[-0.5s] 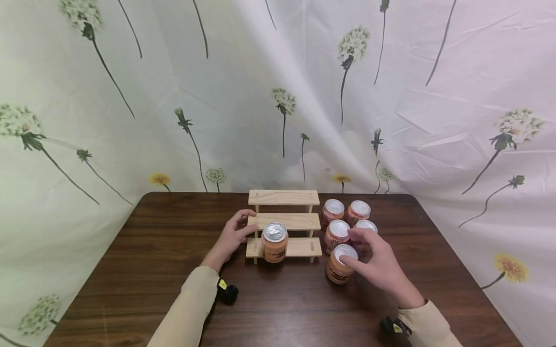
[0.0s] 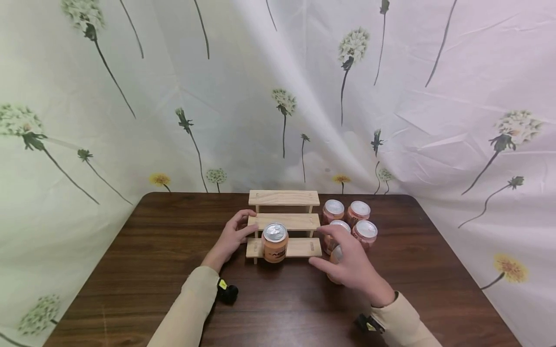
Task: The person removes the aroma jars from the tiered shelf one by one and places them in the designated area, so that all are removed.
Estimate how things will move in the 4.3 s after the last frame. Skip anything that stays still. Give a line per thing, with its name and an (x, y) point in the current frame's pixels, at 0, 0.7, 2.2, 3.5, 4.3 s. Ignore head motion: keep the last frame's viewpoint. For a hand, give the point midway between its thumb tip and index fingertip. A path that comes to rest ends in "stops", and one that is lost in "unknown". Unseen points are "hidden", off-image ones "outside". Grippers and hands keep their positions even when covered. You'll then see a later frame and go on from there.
orange aroma jar with silver lid: (275, 244) (275, 244) (275, 245) (311, 240) (362, 235)
right hand: (302, 244) (269, 238) (259, 237) (298, 230) (350, 224)

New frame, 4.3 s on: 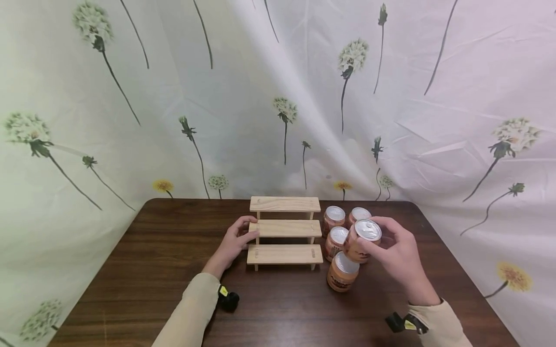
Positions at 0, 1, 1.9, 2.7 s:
orange aroma jar with silver lid: (363, 241) (380, 250) (371, 270) (373, 271)
right hand: (350, 229) (369, 240) (359, 261) (359, 260)

